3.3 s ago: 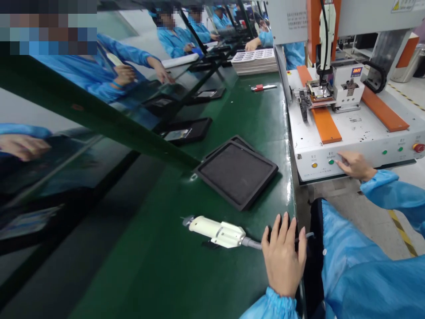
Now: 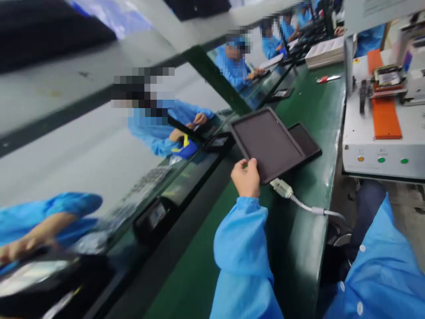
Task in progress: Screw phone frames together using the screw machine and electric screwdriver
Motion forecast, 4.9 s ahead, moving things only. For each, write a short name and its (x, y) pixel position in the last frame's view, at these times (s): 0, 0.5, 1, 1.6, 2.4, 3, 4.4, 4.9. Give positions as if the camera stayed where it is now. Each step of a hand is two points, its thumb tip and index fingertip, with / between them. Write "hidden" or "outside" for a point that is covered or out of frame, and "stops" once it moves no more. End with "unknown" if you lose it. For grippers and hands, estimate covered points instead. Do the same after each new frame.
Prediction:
black foam tray: (267, 144) outside outside outside outside outside hidden hidden
smartphone with open back: hidden (272, 209) outside (201, 309) (197, 311) outside hidden hidden
left hand: (252, 157)/(250, 158) outside outside/(219, 304) (199, 312)/(203, 300) (200, 313)/(204, 299) outside unknown

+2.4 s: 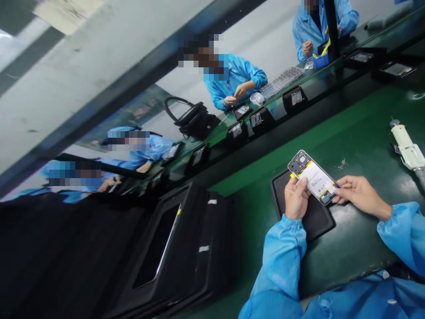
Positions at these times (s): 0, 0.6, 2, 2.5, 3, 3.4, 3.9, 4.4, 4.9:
black foam tray: (303, 207) (303, 207) (144, 245) (153, 220) (157, 210) hidden hidden hidden hidden
black foam tray: hidden hidden hidden hidden hidden (384, 84) (384, 84) (389, 86) (407, 111)
smartphone with open back: (313, 177) (292, 199) (149, 233) hidden hidden hidden hidden hidden hidden
smartphone with open back: hidden hidden hidden hidden hidden (376, 83) (376, 83) (382, 90) (392, 103)
left hand: (308, 178)/(306, 172) (286, 183)/(279, 179) (99, 265)/(91, 257) (204, 216)/(192, 191) (203, 191)/(194, 175) (207, 184)/(205, 184) (370, 107)/(366, 106) (382, 93)/(378, 93) (373, 140)/(383, 125)
right hand: (331, 192)/(332, 190) (332, 200)/(327, 191) (331, 216)/(331, 208) (333, 216)/(333, 208) (333, 215)/(334, 208) (343, 213)/(343, 205) (379, 197)/(384, 204) unknown

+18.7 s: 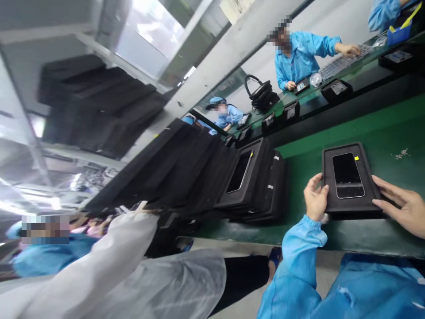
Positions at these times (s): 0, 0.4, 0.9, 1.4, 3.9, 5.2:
black foam tray: (349, 180) (259, 162) (244, 164) hidden hidden hidden
smartphone with open back: (348, 175) (260, 158) (241, 163) hidden hidden hidden
left hand: (328, 185)/(323, 173) (236, 173)/(227, 162) (255, 181)/(247, 169) (394, 126)/(389, 115) unknown
right hand: (377, 200)/(371, 181) (380, 202)/(375, 178) (386, 205)/(381, 182) outside outside unknown

